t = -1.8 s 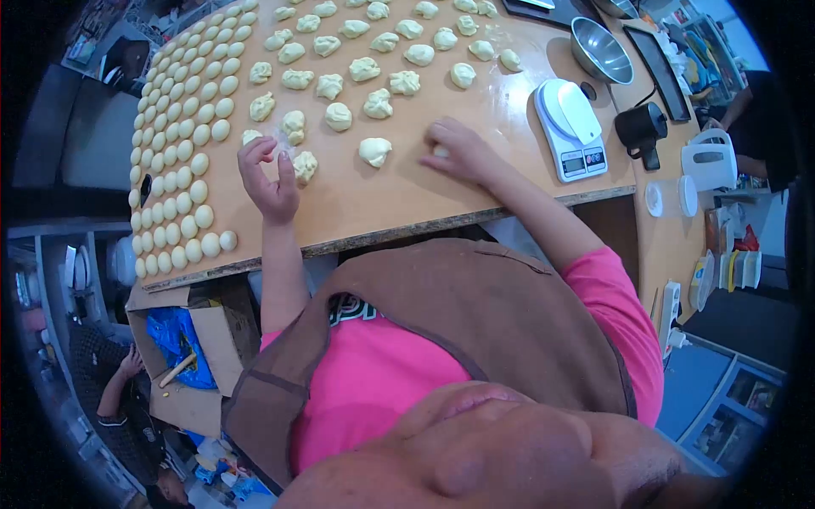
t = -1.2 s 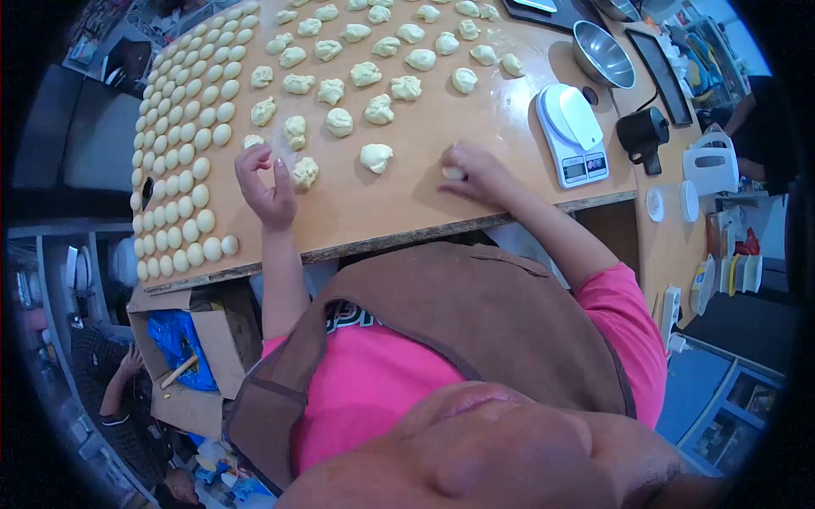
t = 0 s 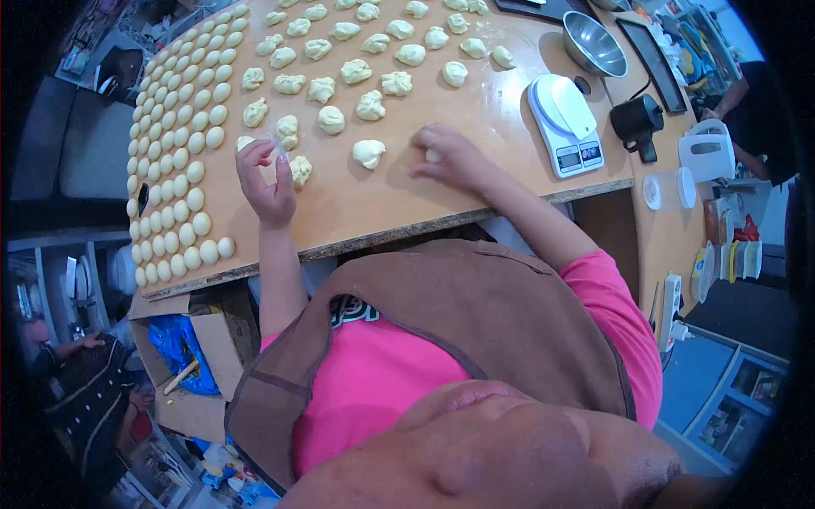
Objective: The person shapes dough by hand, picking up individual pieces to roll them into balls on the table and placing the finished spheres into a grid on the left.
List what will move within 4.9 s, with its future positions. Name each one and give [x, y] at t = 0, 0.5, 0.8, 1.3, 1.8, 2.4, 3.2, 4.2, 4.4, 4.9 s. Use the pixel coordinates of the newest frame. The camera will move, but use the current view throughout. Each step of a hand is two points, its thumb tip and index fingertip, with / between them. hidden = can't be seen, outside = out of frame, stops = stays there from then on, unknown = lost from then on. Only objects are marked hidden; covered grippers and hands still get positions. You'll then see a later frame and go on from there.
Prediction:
smooth pale dough ball: [433, 154] [444, 177] [429, 182] [448, 164] [423, 161] [448, 178] [399, 151] [372, 154] [364, 165] [221, 204]
left hand: [280, 153]/[270, 142] [279, 156]/[268, 144] [284, 154]/[273, 142] [276, 154]/[263, 144] [288, 150]/[277, 139] [282, 149]/[271, 139] [374, 148]/[395, 127] [358, 155]/[366, 130] [353, 168]/[358, 140] [227, 208]/[200, 190]
right hand: [417, 177]/[421, 148] [433, 193]/[432, 165] [422, 202]/[421, 175] [435, 182]/[434, 153] [414, 179]/[415, 148] [442, 196]/[440, 166] [400, 169]/[408, 130] [392, 152]/[387, 145] [379, 161]/[375, 153] [374, 132]/[376, 94]

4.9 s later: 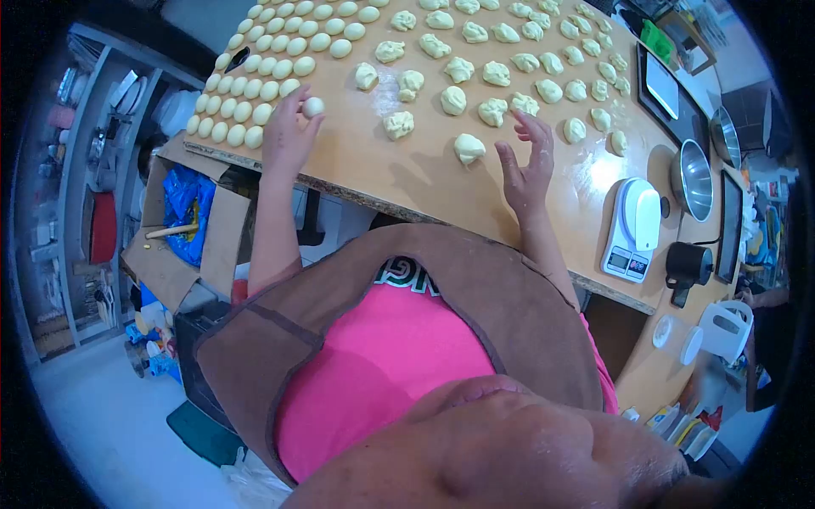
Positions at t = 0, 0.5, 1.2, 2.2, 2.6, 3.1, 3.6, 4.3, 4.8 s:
pale dough piece: [469, 149] [468, 148] [522, 156] hidden hidden hidden hidden [496, 173] hidden
left hand: [321, 114]/[307, 84] [321, 122]/[307, 87] [345, 226]/[342, 222] [433, 124]/[432, 117] [439, 109]/[438, 105] [414, 147]/[415, 142] [352, 219]/[356, 217] [394, 107]/[401, 105] [393, 108]/[398, 105]
right hand: [494, 138]/[516, 109] [477, 148]/[485, 124] [513, 159]/[538, 130] [439, 178]/[427, 142] [443, 169]/[426, 141] [466, 216]/[450, 179] [486, 179]/[488, 164] [490, 183]/[499, 174] [448, 147]/[460, 143]

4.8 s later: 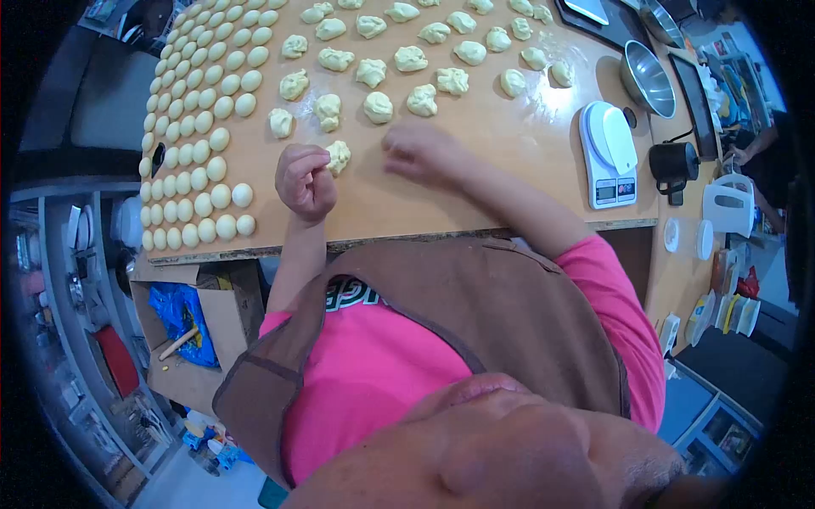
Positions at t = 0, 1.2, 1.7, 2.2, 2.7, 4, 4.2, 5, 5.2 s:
left hand: [319, 154]/[321, 151] [320, 154]/[324, 147] [319, 154]/[322, 145] [319, 152]/[320, 143] [326, 154]/[327, 147] [322, 151]/[325, 140] [334, 154]/[339, 144] [333, 152]/[339, 141] [330, 153]/[332, 140]
right hand: [391, 162]/[401, 152] [567, 51]/[566, 46] [427, 153]/[417, 137] [448, 206]/[433, 190] [421, 158]/[424, 147] [430, 188]/[425, 171] [401, 165]/[406, 146] [415, 199]/[424, 174] [425, 170]/[435, 146]

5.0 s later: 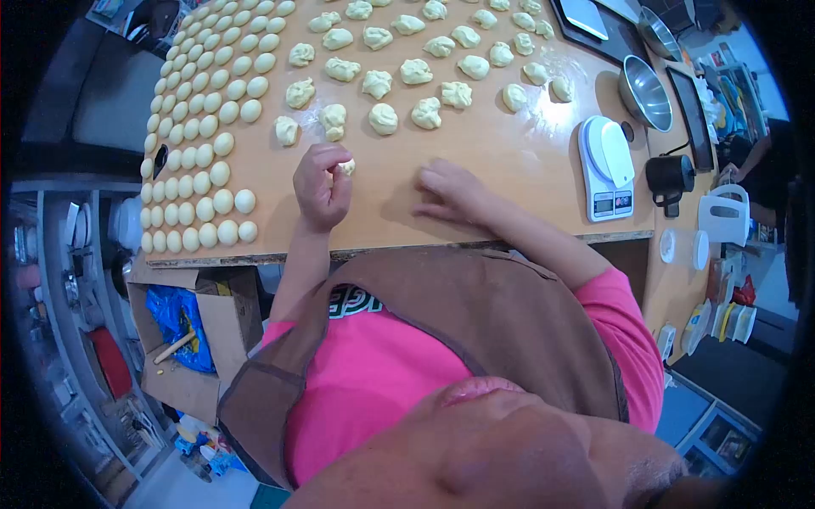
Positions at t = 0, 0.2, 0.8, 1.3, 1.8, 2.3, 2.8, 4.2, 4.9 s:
pale dough piece: hidden [446, 165] [457, 179] hidden hidden hidden [464, 163] [458, 171] [465, 179]
left hand: [340, 162]/[346, 151] [337, 162]/[340, 150] [333, 163]/[338, 151] [338, 164]/[346, 152] [347, 166]/[355, 153] [340, 167]/[349, 155] [339, 164]/[345, 152] [352, 168]/[364, 158] [356, 169]/[368, 159]
right hand: [418, 210]/[428, 186] [428, 182]/[438, 158] [446, 201]/[449, 166] [444, 189]/[448, 188] [436, 159]/[452, 153] [430, 199]/[440, 186] [448, 167]/[461, 149] [441, 183]/[455, 159] [447, 197]/[456, 170]

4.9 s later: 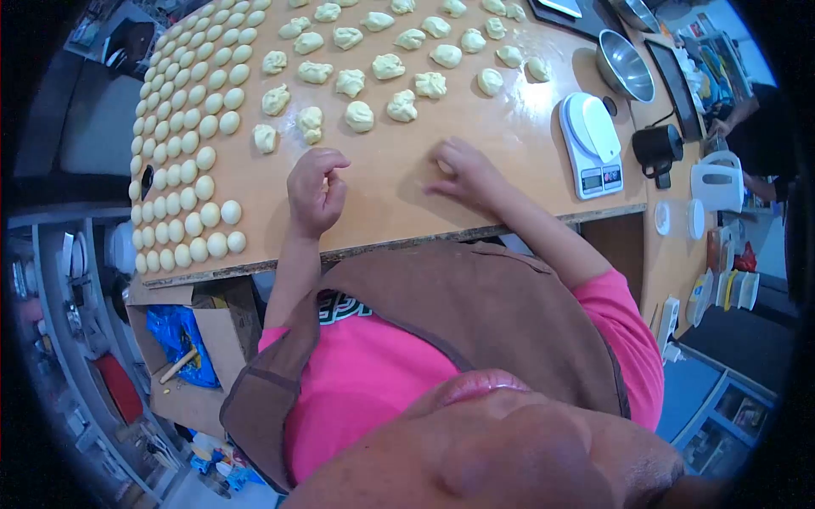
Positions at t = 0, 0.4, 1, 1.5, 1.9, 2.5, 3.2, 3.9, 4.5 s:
pale dough piece: [444, 167] [460, 163] [444, 158] [454, 174] [413, 171] [422, 159] [419, 151] [417, 150] [305, 150]
left hand: [333, 168]/[344, 156] [323, 170]/[330, 156] [339, 168]/[348, 155] [413, 167]/[443, 156] [402, 172]/[409, 140] [413, 164]/[415, 127] [407, 156]/[413, 128] [417, 169]/[404, 126] [310, 159]/[280, 125]
right hand: [429, 187]/[436, 159] [446, 181]/[453, 155] [424, 171]/[427, 136] [447, 193]/[467, 151] [441, 173]/[436, 152] [452, 168]/[445, 153] [449, 162]/[438, 153] [445, 157]/[441, 152] [435, 125]/[440, 100]

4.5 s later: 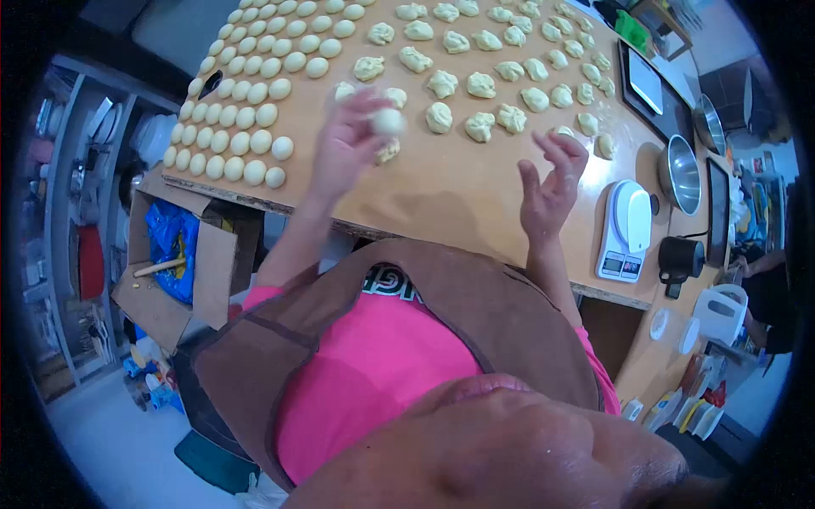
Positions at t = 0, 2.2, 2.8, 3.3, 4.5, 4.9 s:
pale dough piece: [344, 93] [492, 208] [468, 208] [481, 170] hidden [493, 196]
left hand: [389, 134]/[375, 91] [323, 111]/[283, 84] [323, 109]/[285, 82] [326, 109]/[289, 80] [325, 107]/[291, 76] [328, 107]/[296, 76]
right hand: [513, 156]/[527, 136] [485, 207]/[478, 193] [449, 218]/[454, 204] [473, 179]/[472, 169] [460, 201]/[469, 187] [470, 197]/[482, 181]

